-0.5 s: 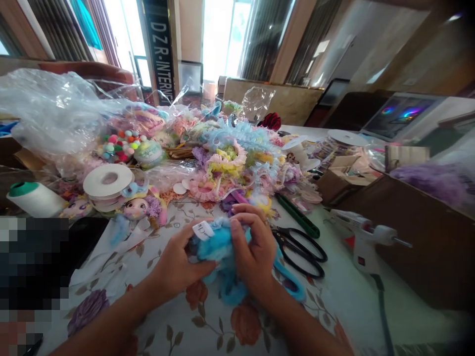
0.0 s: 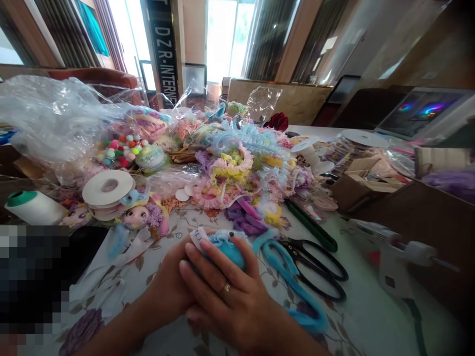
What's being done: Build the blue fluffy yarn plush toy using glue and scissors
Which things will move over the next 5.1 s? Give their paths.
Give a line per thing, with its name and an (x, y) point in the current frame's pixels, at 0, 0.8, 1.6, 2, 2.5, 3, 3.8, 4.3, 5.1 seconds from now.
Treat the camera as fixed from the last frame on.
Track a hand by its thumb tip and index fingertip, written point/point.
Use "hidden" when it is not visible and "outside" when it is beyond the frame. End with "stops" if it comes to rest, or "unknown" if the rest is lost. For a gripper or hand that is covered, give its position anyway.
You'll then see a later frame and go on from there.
blue fluffy plush toy: (225, 251) (208, 241) (203, 240) (205, 246) (198, 247) (204, 257) (204, 257) (201, 267) (205, 268)
right hand: (195, 309)/(187, 271) (229, 253)/(231, 207) (201, 292)/(198, 230) (223, 241)/(226, 216) (214, 245)/(215, 224) (204, 249)/(214, 226) (218, 241)/(221, 235) (209, 253)/(203, 256) (213, 247)/(209, 252)

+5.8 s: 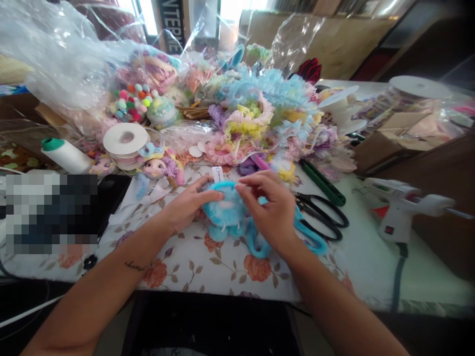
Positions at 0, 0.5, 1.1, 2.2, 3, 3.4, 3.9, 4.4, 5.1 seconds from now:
blue fluffy plush toy: (225, 209) (222, 202) (212, 186) stops
white hot glue gun: (400, 206) (400, 206) (306, 215) (254, 217) stops
left hand: (227, 192)/(217, 178) (222, 185)/(215, 182) (208, 171)/(201, 168) (209, 171)/(202, 168) (209, 171)/(203, 169) (209, 171)/(202, 168) (210, 171)/(203, 166) stops
right hand: (243, 182)/(240, 183) (382, 213)/(396, 231) (279, 222)/(273, 216) (234, 223)/(228, 239) (233, 223)/(228, 241) (234, 223)/(227, 243) stops

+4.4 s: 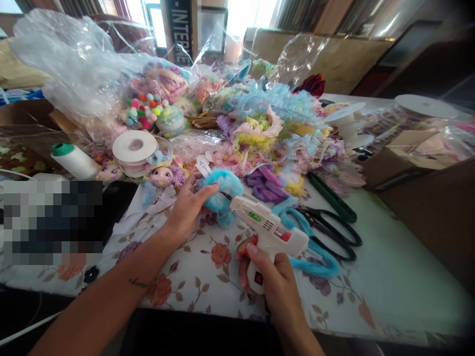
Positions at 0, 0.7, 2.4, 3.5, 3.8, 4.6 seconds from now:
blue fluffy plush toy: (222, 193) (221, 193) (224, 200) (234, 200) (236, 200) (232, 203)
white hot glue gun: (269, 234) (268, 234) hidden (433, 232) stops
left hand: (219, 182)/(210, 175) (219, 183)/(210, 173) (224, 190)/(216, 183) (229, 190)/(224, 174) (229, 190)/(226, 185) (231, 192)/(230, 187)

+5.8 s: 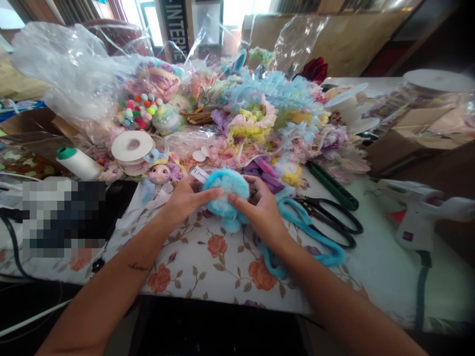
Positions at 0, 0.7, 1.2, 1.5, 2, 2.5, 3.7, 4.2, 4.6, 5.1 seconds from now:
blue fluffy plush toy: (226, 196) (226, 196) (225, 197) (228, 198) (225, 198) (224, 199) (223, 200) (221, 201) (225, 209) (226, 208)
left hand: (223, 187)/(221, 181) (224, 198)/(217, 181) (223, 198)/(216, 179) (225, 201)/(218, 172) (225, 195)/(221, 173) (217, 183)/(218, 175) (220, 186)/(223, 177) (225, 190)/(219, 177) (232, 199)/(225, 185) (227, 203)/(224, 182)
right hand: (225, 193)/(235, 179) (224, 193)/(235, 180) (223, 193)/(234, 179) (225, 193)/(237, 175) (223, 196)/(237, 176) (221, 198)/(236, 177) (222, 197)/(236, 178) (219, 201)/(233, 180) (226, 191)/(231, 180) (229, 190)/(232, 184)

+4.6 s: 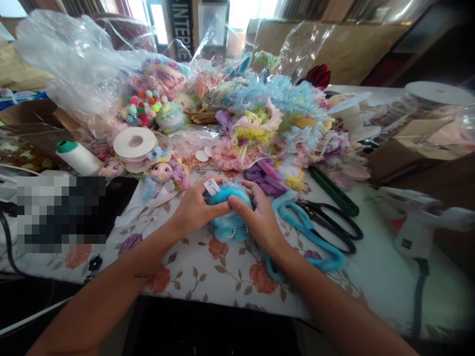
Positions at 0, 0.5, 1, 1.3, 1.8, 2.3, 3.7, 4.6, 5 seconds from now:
blue fluffy plush toy: (229, 211) (229, 209) (228, 210) (227, 210) (227, 211) (226, 206) (239, 201) (231, 200) (233, 201)
left hand: (236, 200)/(229, 186) (231, 204)/(228, 183) (231, 197)/(229, 186) (231, 196)/(229, 186) (226, 184)/(228, 187) (203, 177)/(202, 158) (236, 220)/(232, 161) (238, 195)/(231, 182) (237, 201)/(230, 182)
right hand: (230, 192)/(235, 181) (233, 191)/(235, 185) (231, 192)/(234, 185) (231, 192)/(235, 185) (233, 190)/(234, 186) (222, 203)/(234, 180) (237, 198)/(247, 177) (237, 197)/(241, 179) (231, 195)/(237, 177)

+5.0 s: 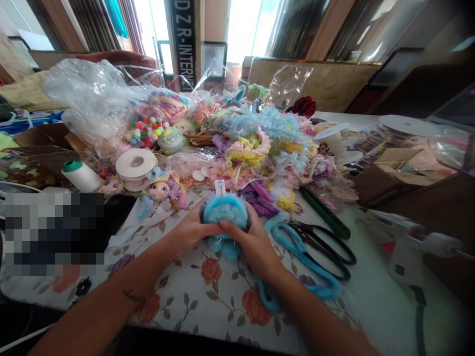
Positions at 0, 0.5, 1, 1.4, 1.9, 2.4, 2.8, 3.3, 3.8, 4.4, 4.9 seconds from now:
blue fluffy plush toy: (225, 222) (220, 224) (222, 221) (222, 218) (219, 221) (214, 218) (212, 219) (205, 215) (209, 221) (215, 223) (201, 206)
left hand: (229, 222)/(224, 202) (224, 222)/(213, 194) (220, 211)/(221, 196) (219, 204)/(219, 193) (217, 203)/(220, 194) (222, 216)/(220, 197) (221, 212)/(214, 198) (211, 197)/(207, 192) (217, 201)/(215, 199) (223, 216)/(220, 199) (207, 196)/(200, 186)
right hand: (223, 217)/(229, 198) (221, 214)/(221, 203) (228, 211)/(227, 199) (243, 204)/(243, 195) (225, 229)/(211, 218) (217, 236)/(203, 217) (217, 238)/(202, 223) (216, 242)/(205, 225) (210, 244)/(203, 220) (222, 232)/(209, 208) (276, 262)/(278, 266)

